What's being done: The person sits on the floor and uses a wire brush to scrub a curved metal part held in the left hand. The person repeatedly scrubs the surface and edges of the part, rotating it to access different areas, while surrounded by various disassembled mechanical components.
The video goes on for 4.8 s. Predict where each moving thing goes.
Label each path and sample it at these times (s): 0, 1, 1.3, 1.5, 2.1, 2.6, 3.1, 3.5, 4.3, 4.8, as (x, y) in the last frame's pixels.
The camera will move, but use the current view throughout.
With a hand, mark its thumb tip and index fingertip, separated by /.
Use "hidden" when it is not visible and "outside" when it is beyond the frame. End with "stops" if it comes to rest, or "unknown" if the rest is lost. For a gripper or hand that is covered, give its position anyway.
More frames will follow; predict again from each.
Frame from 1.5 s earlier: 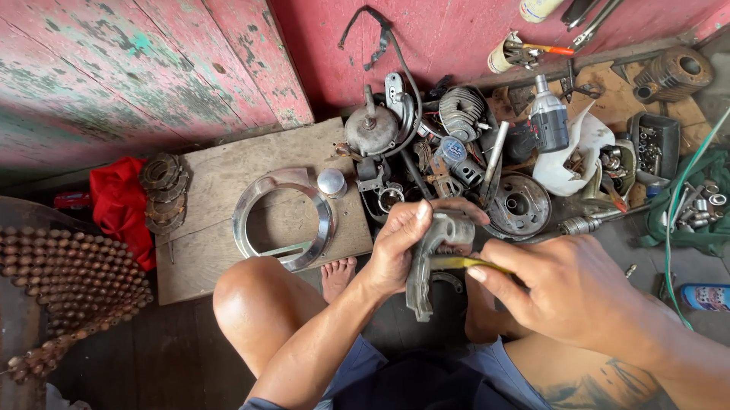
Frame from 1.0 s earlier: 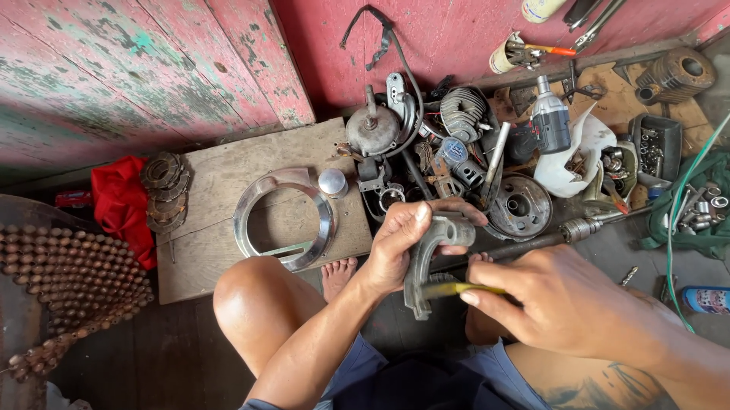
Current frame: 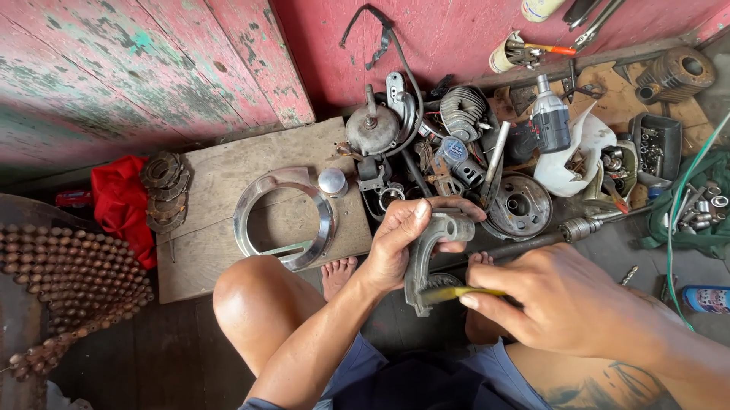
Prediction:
curved gray metal brake shoe: (421, 251) (422, 248) (418, 245) (415, 244) (411, 243) (413, 232) (413, 231) (411, 227) (408, 226) (415, 225)
yellow-handled wire brush: (468, 292) (467, 265) (474, 288) (472, 286) (473, 286) (458, 277) (458, 274) (477, 258) stops
left hand: (429, 206)/(474, 209) (428, 202)/(476, 211) (423, 201)/(472, 206) (419, 202)/(470, 203) (407, 200)/(465, 206) (403, 178)/(465, 189) (405, 180)/(457, 195) (403, 178)/(451, 186) (399, 173)/(449, 183) (415, 177)/(457, 184)
right hand: (469, 300)/(482, 293) (470, 278)/(472, 268) (474, 302)/(481, 297) (472, 297)/(487, 293) (476, 297)/(460, 279) (459, 286)/(474, 282) (463, 286)/(481, 277) (485, 272)/(500, 260) (473, 274)/(500, 276) (478, 275)/(499, 267)

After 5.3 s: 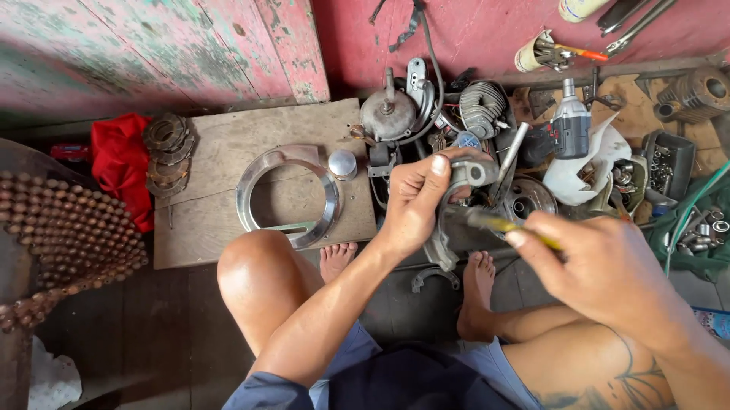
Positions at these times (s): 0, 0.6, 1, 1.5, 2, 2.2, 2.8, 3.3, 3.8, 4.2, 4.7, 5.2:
curved gray metal brake shoe: (440, 211) (493, 210) (507, 229) (494, 214) (481, 211) (483, 209) (489, 210) (486, 209) (491, 210) (484, 207) (484, 202) (485, 199)
yellow-handled wire brush: (511, 229) (575, 178) (565, 190) (533, 198) (514, 209) (514, 209) (536, 193) (525, 204) (528, 202) (533, 193) (523, 201) (526, 197)
left hand: (446, 159)/(485, 164) (443, 190)/(472, 192) (490, 245)/(497, 229) (479, 216)/(488, 219) (467, 209)/(476, 217) (469, 208)/(478, 219) (474, 212)/(483, 224) (473, 212)/(480, 225) (477, 213)/(483, 228) (472, 208)/(481, 222) (473, 203)/(484, 205) (473, 202)/(483, 203)
right hand: (518, 240)/(534, 245) (560, 190)/(540, 185) (548, 200)/(556, 211) (550, 215)/(540, 191) (528, 224)/(521, 214) (529, 226)/(524, 218) (551, 208)/(545, 198) (540, 221)/(535, 213) (543, 221)/(544, 213) (546, 211)/(545, 206) (538, 217)/(531, 205) (539, 213)/(533, 203)

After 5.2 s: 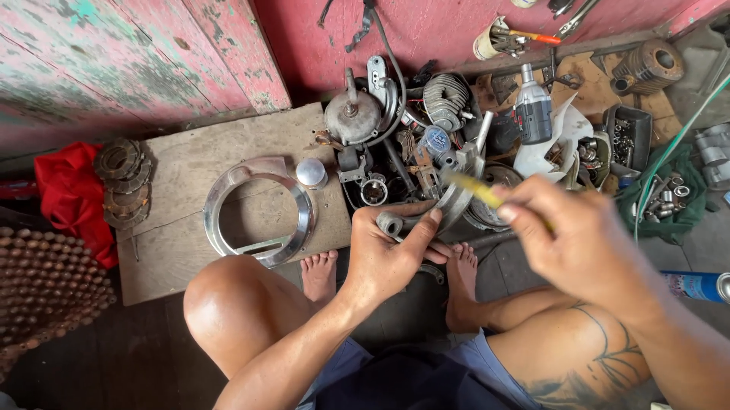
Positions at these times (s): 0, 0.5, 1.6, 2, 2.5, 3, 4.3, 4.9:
curved gray metal brake shoe: (451, 207) (463, 195) (452, 197) (451, 204) (454, 214) (450, 213) (439, 193) (423, 180)
yellow-handled wire brush: (492, 199) (509, 178) (490, 187) (496, 187) (493, 196) (481, 205) (497, 188) (508, 173)
left hand: (439, 213)/(449, 211) (445, 200)/(455, 201) (434, 204)/(446, 204) (432, 213)/(443, 215) (435, 219)/(446, 228) (433, 217)/(442, 227) (422, 201)/(434, 202) (408, 195)/(425, 198)
right hand: (506, 215)/(500, 206) (523, 198)/(516, 185) (505, 203)/(501, 194) (509, 203)/(503, 192) (506, 215)/(501, 206) (495, 222)/(494, 214) (506, 211)/(493, 185) (527, 191)/(528, 176)

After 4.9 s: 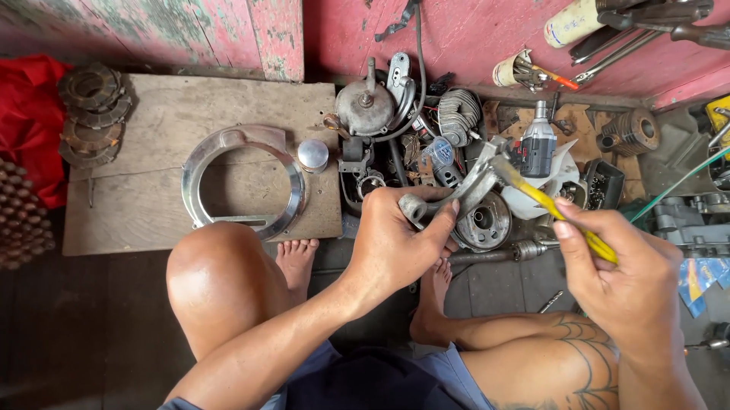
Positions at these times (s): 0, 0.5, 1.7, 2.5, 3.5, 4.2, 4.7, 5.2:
curved gray metal brake shoe: (471, 191) (462, 192) (466, 196) (460, 179) (460, 173) (460, 169) (466, 170) (469, 178)
yellow-handled wire brush: (547, 203) (521, 220) (529, 214) (516, 206) (523, 206) (522, 210) (513, 221) (533, 208)
left hand: (453, 204)/(467, 210) (449, 203)/(459, 211) (451, 206)/(463, 218) (450, 214)/(449, 190) (449, 217)/(442, 184) (421, 223)/(440, 186) (423, 218)/(445, 186) (431, 219)/(454, 187)
right hand: (564, 224)/(568, 211) (538, 239)/(536, 233) (550, 236)/(548, 225) (539, 230)/(531, 223) (551, 232)/(545, 228) (543, 237)/(544, 232) (539, 249)/(535, 251) (551, 229)/(548, 220)

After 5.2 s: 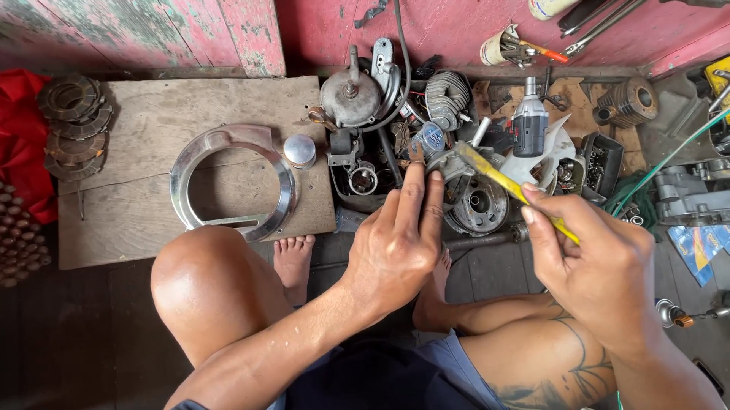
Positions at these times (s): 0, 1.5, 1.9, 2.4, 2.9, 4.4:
curved gray metal brake shoe: (446, 164) (441, 170) (443, 168) (443, 163) (452, 181) (441, 162)
yellow-handled wire brush: (514, 190) (511, 190) (522, 194) (508, 195) (493, 195) (536, 197)
left hand: (411, 209)/(432, 174) (404, 216)/(423, 180) (406, 218)/(426, 178) (411, 214)/(428, 178) (420, 223)/(437, 185) (419, 219)/(422, 178)
right hand: (534, 211)/(531, 202) (522, 207)/(513, 193) (538, 214)/(533, 201) (538, 221)/(532, 217) (518, 217)/(511, 205) (552, 217)/(559, 206)

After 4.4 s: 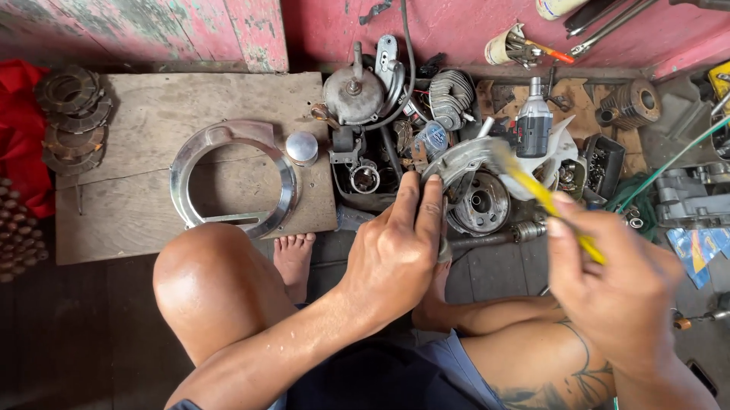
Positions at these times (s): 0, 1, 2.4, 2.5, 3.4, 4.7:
curved gray metal brake shoe: (448, 162) (448, 173) (448, 168) (448, 165) (453, 164) (463, 183)
yellow-handled wire brush: (545, 199) (499, 199) (503, 194) (504, 193) (521, 191) (482, 180)
left hand: (425, 219)/(429, 178) (437, 212)/(437, 187) (431, 230)/(427, 183) (433, 218)/(428, 177) (435, 207)/(435, 186) (453, 228)/(450, 192)
right hand: (561, 220)/(569, 210) (516, 228)/(518, 212) (524, 225)/(522, 212) (526, 227)/(522, 214) (544, 228)/(539, 218) (505, 212)/(495, 195)

